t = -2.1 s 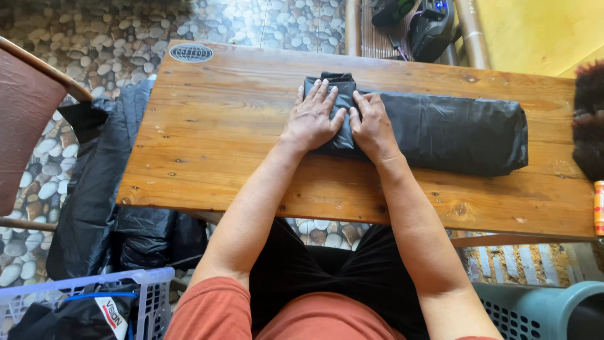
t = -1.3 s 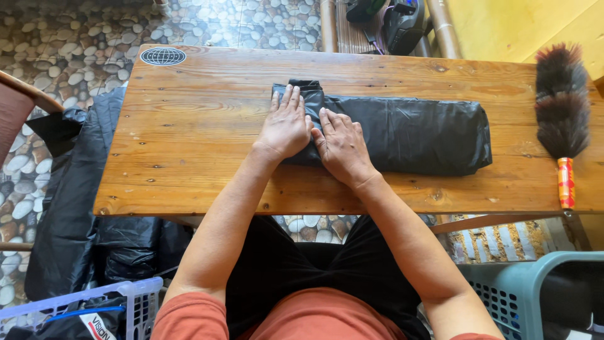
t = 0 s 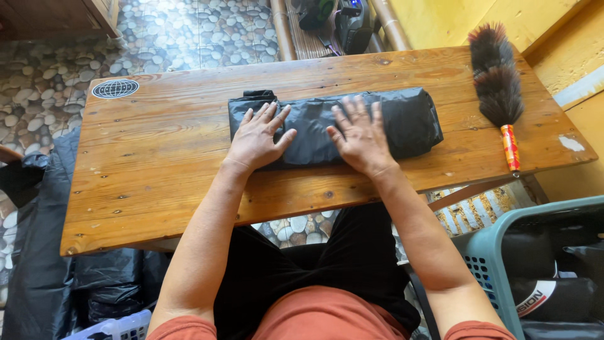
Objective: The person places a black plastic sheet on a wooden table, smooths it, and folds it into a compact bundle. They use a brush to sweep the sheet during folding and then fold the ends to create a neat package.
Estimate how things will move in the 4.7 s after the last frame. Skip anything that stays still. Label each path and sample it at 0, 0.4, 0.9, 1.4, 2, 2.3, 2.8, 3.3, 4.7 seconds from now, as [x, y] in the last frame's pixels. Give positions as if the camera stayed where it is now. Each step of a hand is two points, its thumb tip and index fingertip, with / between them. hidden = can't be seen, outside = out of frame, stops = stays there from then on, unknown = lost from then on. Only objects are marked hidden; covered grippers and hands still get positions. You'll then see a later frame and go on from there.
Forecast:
folded black plastic sheet: [334, 127] [333, 126] [331, 127] [332, 127] [330, 126] [329, 127] [330, 127] [330, 127] [342, 107]
left hand: [293, 132]/[289, 107] [302, 145]/[293, 119] stops
right hand: [325, 130]/[332, 110] [338, 129]/[349, 108] [338, 128]/[347, 110] [344, 123]/[354, 106] [356, 118]/[374, 102] [355, 118]/[373, 103] [369, 111]/[383, 94] [404, 148]/[408, 149] [349, 130]/[363, 126]

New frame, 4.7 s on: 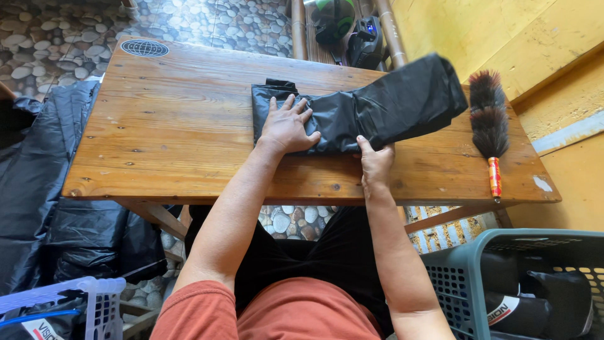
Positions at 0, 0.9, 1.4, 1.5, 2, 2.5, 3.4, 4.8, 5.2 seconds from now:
folded black plastic sheet: [361, 113] [311, 107] [304, 106] [304, 107] [301, 108] [304, 108] [300, 111] stops
left hand: [323, 134]/[311, 111] [318, 148]/[304, 113] [296, 142]/[283, 99] [293, 139]/[279, 95] [288, 128]/[274, 94] [289, 139]/[276, 95] [289, 149]/[286, 103] [301, 150]/[288, 112] [303, 122]/[294, 107]
right hand: [361, 136]/[374, 136] [334, 138]/[330, 106] [316, 140]/[306, 105] [314, 141]/[302, 105] [292, 152]/[290, 119] [283, 160]/[281, 132] [294, 117]/[294, 90] [302, 110]/[304, 94] [303, 112]/[305, 92]

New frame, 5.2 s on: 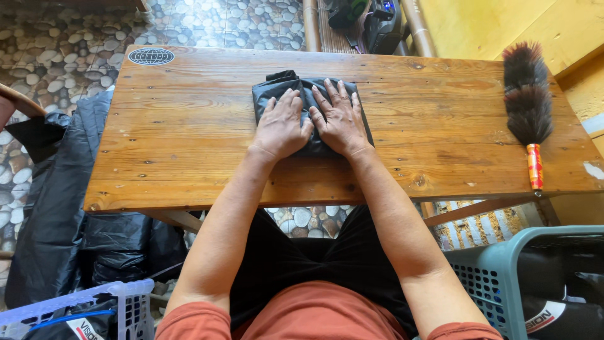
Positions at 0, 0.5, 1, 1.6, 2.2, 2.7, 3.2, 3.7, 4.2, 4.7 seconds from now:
folded black plastic sheet: [311, 113] [310, 115] [311, 115] [311, 115] [314, 111] [307, 105] [280, 103] [276, 108] [287, 112] [311, 113]
left hand: [311, 120]/[301, 105] [312, 124]/[302, 100] [312, 125]/[301, 102] [310, 119]/[302, 102] [308, 121]/[302, 101] [306, 125]/[298, 99] [272, 94]/[288, 86] [262, 94]/[253, 96] [268, 97]/[258, 96] [296, 126]/[281, 115]
right hand: [310, 109]/[312, 88] [308, 113]/[311, 93] [308, 114]/[311, 96] [350, 102]/[364, 88] [363, 104]/[363, 107] [308, 128]/[344, 87] [289, 146]/[282, 99] [285, 160]/[262, 119] [285, 116]/[306, 98] [309, 137]/[323, 123]

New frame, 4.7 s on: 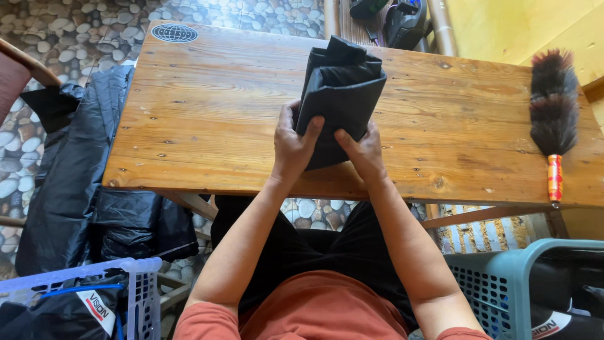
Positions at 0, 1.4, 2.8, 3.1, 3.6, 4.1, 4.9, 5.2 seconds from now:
folded black plastic sheet: [338, 104] [381, 139] [376, 141] [376, 144] [379, 148] [385, 149] [378, 158] [376, 157]
left hand: [323, 116]/[307, 103] [377, 170]/[352, 134] [366, 137]/[342, 115] [369, 134]/[347, 118] [390, 142]/[366, 119] [385, 155]/[367, 137] [360, 152]/[356, 131] [356, 141]/[354, 131]
right hand: [333, 129]/[347, 115] [370, 161]/[412, 141] [431, 97]/[412, 125] [431, 104]/[411, 130] [416, 119]/[409, 86] [428, 117]/[391, 110] [379, 143]/[368, 118] [375, 140]/[366, 113]

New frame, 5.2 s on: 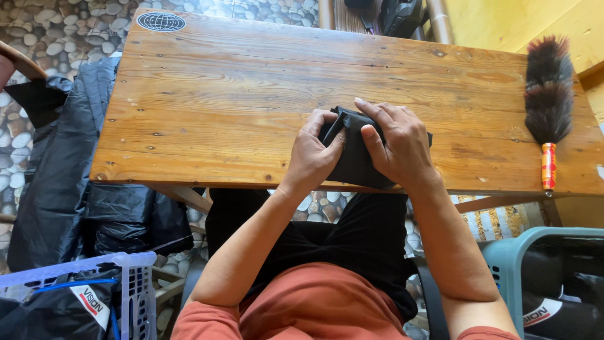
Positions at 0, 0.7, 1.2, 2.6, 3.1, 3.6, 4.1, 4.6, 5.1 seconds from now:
folded black plastic sheet: [366, 147] [366, 147] [366, 143] [367, 134] [369, 135] [363, 132] [353, 91] [356, 99] [355, 112]
left hand: [346, 131]/[344, 121] [348, 139]/[348, 118] [366, 155]/[342, 129] [355, 112]/[330, 88] [351, 115]/[329, 91] [352, 104]/[322, 86] [324, 66]/[323, 71] [318, 61]/[318, 83] [346, 95]/[334, 81]
right hand: [365, 130]/[355, 103] [360, 137]/[362, 111] [367, 128]/[362, 107] [333, 85]/[342, 109] [332, 85]/[340, 108] [339, 80]/[344, 105] [415, 61]/[421, 49] [391, 90]/[399, 88] [361, 108]/[382, 77]

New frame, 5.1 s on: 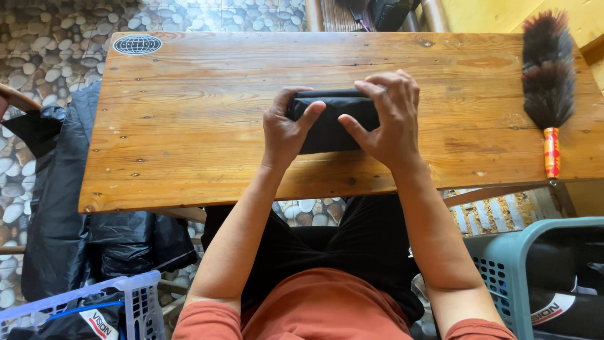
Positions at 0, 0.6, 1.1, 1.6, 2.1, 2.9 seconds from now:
folded black plastic sheet: [335, 121] [350, 129] [344, 121] [343, 118] [331, 122] [319, 125]
left hand: [324, 104]/[311, 90] [321, 98]/[320, 99] [327, 130]/[310, 115] [331, 139]/[324, 145] [310, 145]/[291, 140] [296, 117]/[287, 124]
right hand: [340, 117]/[358, 83] [329, 98]/[344, 103] [342, 69]/[358, 101] [351, 62]/[373, 94] [326, 69]/[356, 98] [289, 82]/[302, 94]

